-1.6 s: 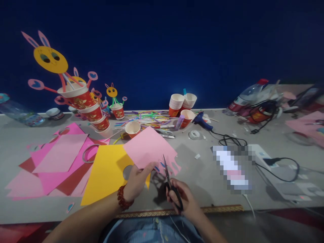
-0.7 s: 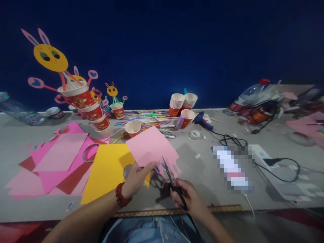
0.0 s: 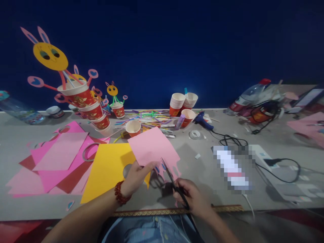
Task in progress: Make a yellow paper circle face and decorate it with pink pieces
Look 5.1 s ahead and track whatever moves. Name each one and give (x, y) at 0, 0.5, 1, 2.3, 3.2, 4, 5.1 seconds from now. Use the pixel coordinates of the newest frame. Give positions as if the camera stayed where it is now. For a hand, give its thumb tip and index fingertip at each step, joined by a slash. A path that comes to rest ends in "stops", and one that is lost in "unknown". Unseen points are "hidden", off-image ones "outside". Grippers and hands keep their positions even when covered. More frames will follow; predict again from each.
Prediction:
black-handled scissors: (175, 186) (177, 186) (177, 185) (181, 188) (177, 189) stops
right hand: (171, 192)/(180, 194) (173, 194)/(183, 195) (173, 194)/(184, 196) (179, 196)/(190, 191) (181, 203)/(187, 200) (176, 203)/(187, 198) (177, 202)/(188, 196)

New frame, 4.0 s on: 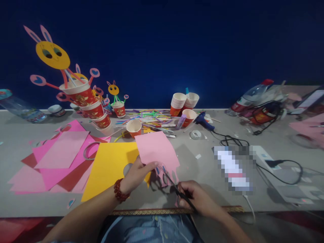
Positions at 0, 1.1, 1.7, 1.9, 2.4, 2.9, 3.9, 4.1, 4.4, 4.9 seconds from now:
right hand: (176, 203)/(187, 198) (177, 202)/(188, 196) (179, 201)/(183, 199) (177, 201)/(183, 199) (176, 199)/(182, 198) (170, 198)/(181, 198) (175, 197)/(181, 197) (175, 198)/(180, 197) (172, 197)/(179, 197) (171, 196)/(178, 197)

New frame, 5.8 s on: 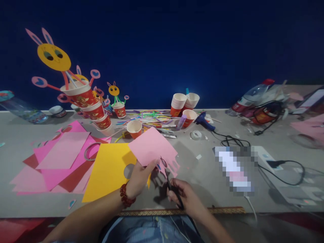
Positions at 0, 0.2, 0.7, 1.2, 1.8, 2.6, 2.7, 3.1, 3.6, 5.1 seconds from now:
black-handled scissors: (170, 185) (178, 189) (197, 187) (177, 197) (167, 190) (167, 185) stops
light pink paper sheet with cut edge: (153, 148) (152, 149) (159, 151) (154, 144) (145, 142) (149, 145) (149, 145) (149, 146) (149, 146) (153, 147)
left hand: (157, 160)/(158, 158) (155, 158)/(156, 156) (162, 163)/(165, 163) (157, 155)/(157, 158) (152, 156)/(155, 155) (156, 159)/(158, 158) (156, 159)/(158, 158) (156, 159)/(158, 157) (156, 159)/(158, 158) (154, 158)/(157, 155)
right hand: (165, 191)/(175, 195) (176, 202)/(187, 200) (194, 195)/(205, 197) (173, 209)/(186, 211) (164, 201)/(165, 198) (164, 194)/(168, 195) (164, 194)/(168, 195) (162, 194)/(168, 195) (162, 195)/(170, 196) (165, 196)/(176, 196)

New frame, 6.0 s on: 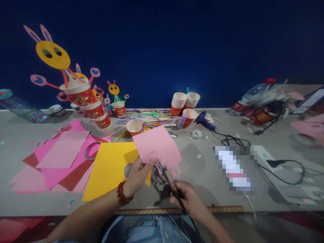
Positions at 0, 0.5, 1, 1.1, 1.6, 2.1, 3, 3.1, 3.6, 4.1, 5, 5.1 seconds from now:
black-handled scissors: (171, 186) (173, 187) (174, 189) (174, 189) (174, 189) (174, 190) (173, 189) (173, 189) (174, 190) stops
light pink paper sheet with cut edge: (157, 148) (159, 149) (161, 151) (161, 152) (161, 154) (158, 148) (159, 149) (158, 147) (161, 150) (164, 154) stops
right hand: (168, 199)/(179, 197) (168, 201)/(182, 198) (169, 202)/(183, 198) (169, 202)/(184, 198) (169, 202)/(184, 198) (179, 212)/(182, 205) (174, 204)/(181, 200) (174, 205)/(181, 200) (177, 210)/(185, 202) (178, 210)/(187, 201) stops

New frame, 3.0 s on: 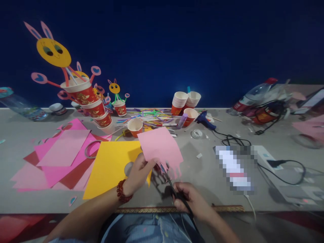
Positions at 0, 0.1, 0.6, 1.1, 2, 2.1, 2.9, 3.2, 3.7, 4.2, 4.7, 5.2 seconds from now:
left hand: (158, 157)/(159, 162) (158, 157)/(159, 161) (159, 158)/(161, 159) (160, 159)/(163, 156) (160, 159)/(162, 155) (160, 159)/(163, 156) (156, 156)/(158, 159) (157, 157)/(157, 159) (156, 157)/(157, 156) (155, 157)/(157, 159) (155, 157)/(158, 158) (155, 157)/(157, 155)
right hand: (174, 203)/(181, 199) (174, 203)/(181, 199) (177, 209)/(185, 201) (178, 209)/(187, 199) (178, 208)/(187, 199) (177, 207)/(187, 198) (171, 201)/(181, 197) (170, 199)/(179, 196) stops

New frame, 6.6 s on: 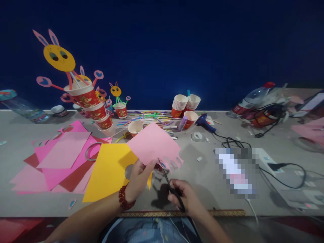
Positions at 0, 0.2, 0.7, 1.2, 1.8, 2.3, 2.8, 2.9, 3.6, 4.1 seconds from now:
black-handled scissors: (170, 186) (170, 185) (169, 185) (168, 185) (189, 185) (194, 148) (213, 159) (211, 159) (185, 158) (182, 159)
light pink paper sheet with cut edge: (154, 145) (154, 145) (153, 144) (152, 145) (155, 144) (162, 144) (195, 160) stops
small pink paper ear piece: hidden hidden hidden hidden hidden hidden (161, 171) (161, 171) (166, 165) (170, 161)
left hand: (155, 159)/(158, 157) (155, 159)/(159, 160) (155, 159)/(159, 160) (155, 159)/(159, 163) (156, 156)/(158, 160) (159, 158)/(161, 157) (171, 157)/(169, 155) (167, 156)/(167, 157) (162, 164)/(165, 164) (169, 162)/(167, 164)
right hand: (166, 195)/(176, 194) (166, 196)/(176, 194) (165, 195)/(176, 195) (163, 195)/(175, 196) (185, 198)/(192, 197) (182, 155)/(184, 146) (206, 162)/(208, 161) (208, 161)/(210, 160) (185, 163)/(186, 157) (172, 165)/(177, 159)

